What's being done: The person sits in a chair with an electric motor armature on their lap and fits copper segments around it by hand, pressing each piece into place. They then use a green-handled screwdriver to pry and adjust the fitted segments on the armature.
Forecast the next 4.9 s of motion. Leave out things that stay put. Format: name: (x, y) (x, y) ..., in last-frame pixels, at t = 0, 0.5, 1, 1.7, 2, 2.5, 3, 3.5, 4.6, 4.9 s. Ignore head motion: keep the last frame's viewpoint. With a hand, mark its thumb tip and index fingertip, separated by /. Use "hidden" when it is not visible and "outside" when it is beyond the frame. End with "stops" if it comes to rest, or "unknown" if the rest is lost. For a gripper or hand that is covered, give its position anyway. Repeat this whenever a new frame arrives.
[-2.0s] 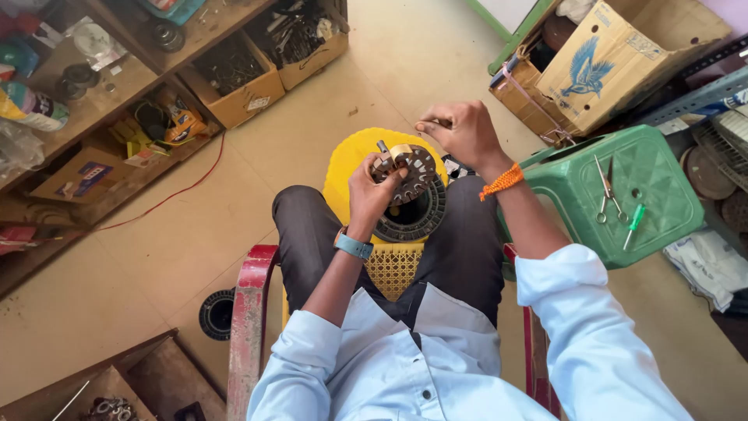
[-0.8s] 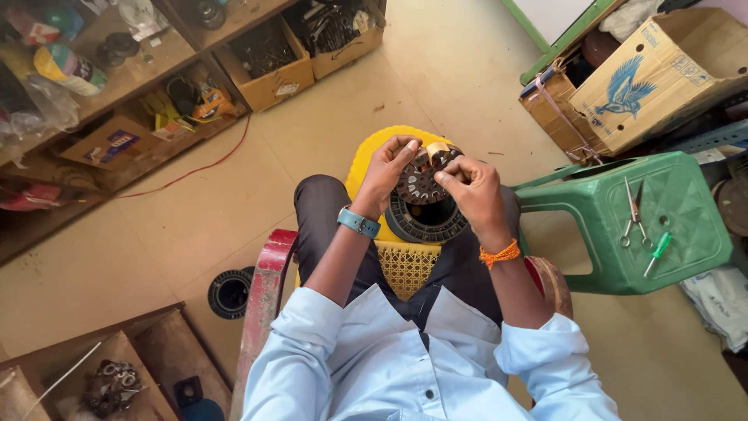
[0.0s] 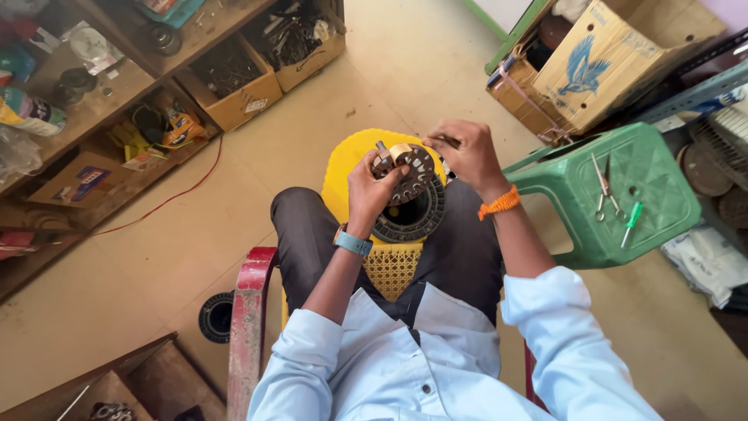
round slotted motor armature with shaft: (406, 174) (412, 179) (413, 192) (402, 177) (395, 180) (401, 180) (394, 186) (379, 190) (435, 179) (439, 181)
left hand: (405, 169)/(389, 162) (393, 158)/(396, 141) (394, 172)/(395, 157) (389, 175)/(385, 159) (367, 151)/(371, 136) (368, 156)/(352, 109) (369, 160)/(355, 116) (356, 188)/(358, 164) (441, 184)/(428, 163) (447, 186)/(429, 165)
right hand: (427, 140)/(433, 138) (411, 143)/(411, 136) (396, 155)/(397, 145) (401, 173)/(404, 178) (393, 171)/(388, 170) (388, 190)/(381, 196) (430, 189)/(418, 199) (421, 240)/(416, 241) (445, 155)/(434, 141) (444, 161)/(434, 142)

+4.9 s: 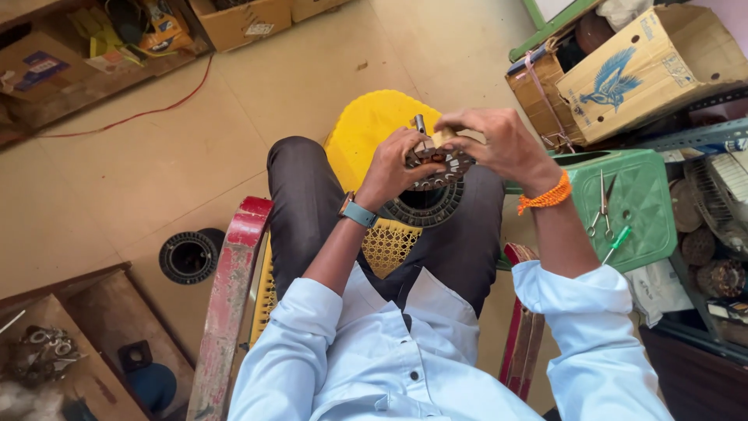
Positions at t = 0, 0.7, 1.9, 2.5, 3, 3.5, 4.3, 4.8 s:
round slotted motor armature with shaft: (436, 163) (440, 161) (425, 165) (410, 161) (398, 164) (409, 161) (415, 159) (414, 154)
left hand: (441, 169)/(428, 143) (443, 168)/(432, 143) (431, 172)/(418, 148) (408, 133)/(412, 135) (390, 131)/(397, 138) (403, 143)/(400, 122) (407, 156)/(402, 134) (411, 156)/(407, 132)
right hand: (447, 143)/(443, 121) (445, 143)/(444, 133) (423, 145)/(416, 104) (423, 144)/(432, 106) (400, 146)/(409, 127) (423, 140)/(425, 124) (419, 135)/(411, 109) (422, 140)/(418, 117)

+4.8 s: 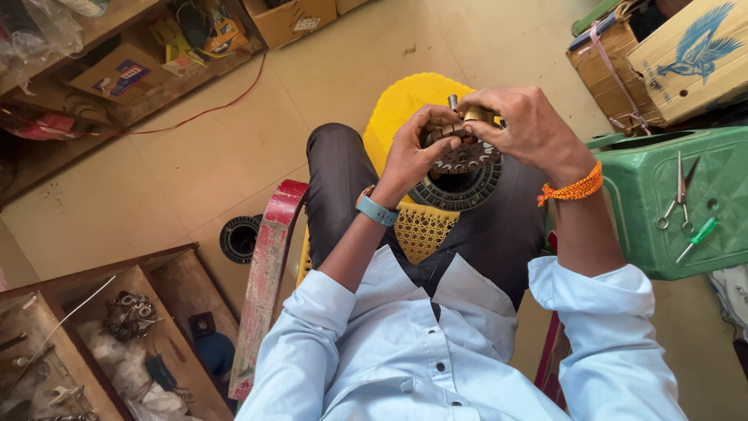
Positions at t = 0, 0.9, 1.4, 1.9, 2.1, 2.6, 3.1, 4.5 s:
left hand: (459, 144)/(454, 119) (445, 143)/(422, 93) (446, 147)/(442, 107) (436, 154)/(444, 122) (432, 159)/(443, 129) (437, 159)/(443, 108) (379, 125)/(349, 90) (368, 145)/(368, 137)
right hand: (469, 126)/(466, 101) (471, 140)/(475, 117) (472, 136)/(478, 125) (461, 145)/(464, 128) (471, 164)/(460, 137) (467, 171)/(450, 147) (496, 299)/(458, 290) (412, 180)/(402, 171)

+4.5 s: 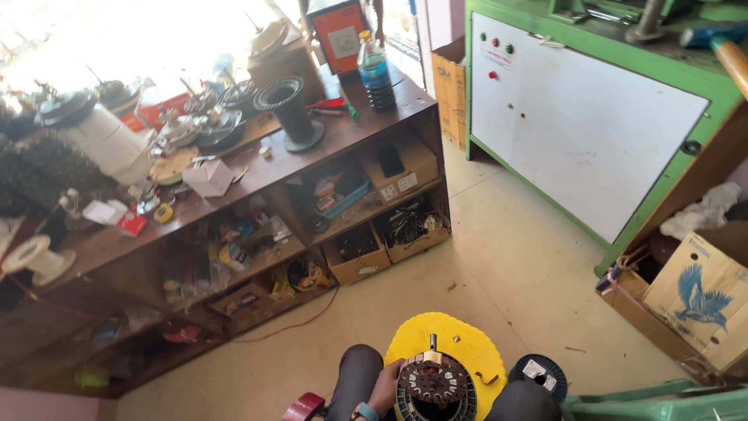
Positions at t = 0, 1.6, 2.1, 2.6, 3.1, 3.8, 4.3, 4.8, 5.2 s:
round slotted motor armature with shaft: (434, 379) (434, 379) (434, 379) (434, 379) (441, 373) (448, 377) (457, 378) (444, 376) (453, 378)
left hand: (421, 367)/(422, 359) (469, 376)/(467, 370) (418, 338)/(421, 341) (423, 403)/(410, 357) (473, 410)/(464, 374) (482, 412)/(470, 380) (478, 361)/(481, 337) (479, 378)/(486, 361) (497, 404)/(493, 368)
right hand: (472, 413)/(462, 401) (465, 376)/(461, 367) (521, 375)/(521, 364) outside outside (483, 353)/(488, 349) (474, 342)/(481, 336) (484, 410)/(491, 414) outside

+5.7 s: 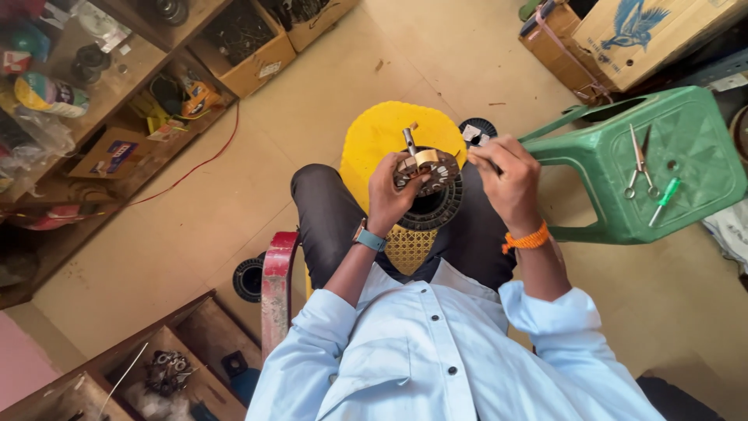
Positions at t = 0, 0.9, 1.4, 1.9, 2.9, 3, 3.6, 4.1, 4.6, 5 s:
left hand: (427, 177)/(412, 160) (429, 134)/(431, 122) (420, 145)/(425, 148) (420, 165)/(426, 165) (438, 175)/(421, 154) (440, 174)/(422, 154) (431, 144)/(424, 119) (427, 154)/(435, 151) (447, 176)/(428, 156) (451, 176)/(430, 160)
right hand: (471, 155)/(477, 151) (435, 114)/(437, 108) (429, 124)/(435, 121) (439, 181)/(446, 179) (467, 138)/(472, 137) (458, 131)/(464, 131) (436, 123)/(443, 119) (447, 199)/(451, 199) (490, 164)/(494, 166) (443, 128)/(452, 124)

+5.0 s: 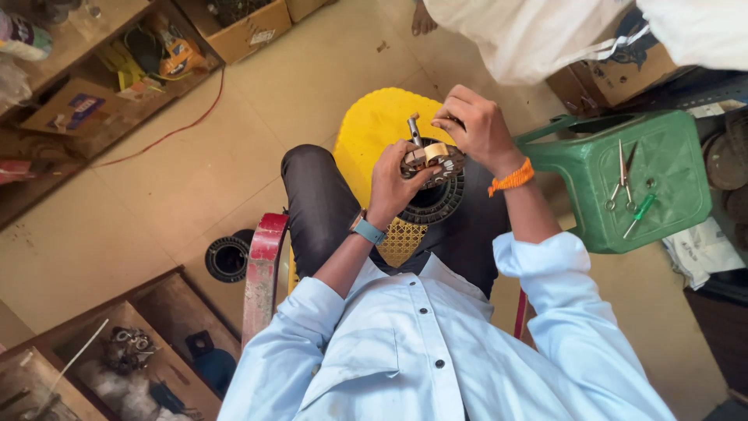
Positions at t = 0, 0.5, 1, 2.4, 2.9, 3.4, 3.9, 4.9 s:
round slotted motor armature with shaft: (432, 165) (444, 169) (437, 171) (374, 185) (385, 182) (414, 175) (421, 166) (432, 164)
left hand: (437, 171)/(418, 153) (437, 144)/(436, 131) (432, 148)/(435, 141) (370, 190)/(356, 163) (370, 162)/(376, 157) (406, 154)/(409, 156) (426, 181)/(411, 149) (428, 175)/(418, 153)
right hand: (435, 122)/(444, 119) (456, 126)/(464, 122) (436, 202)/(441, 203) (363, 150)/(363, 144) (381, 153)/(389, 145) (421, 195)/(426, 198) (437, 207)/(440, 207) (427, 132)/(433, 125)

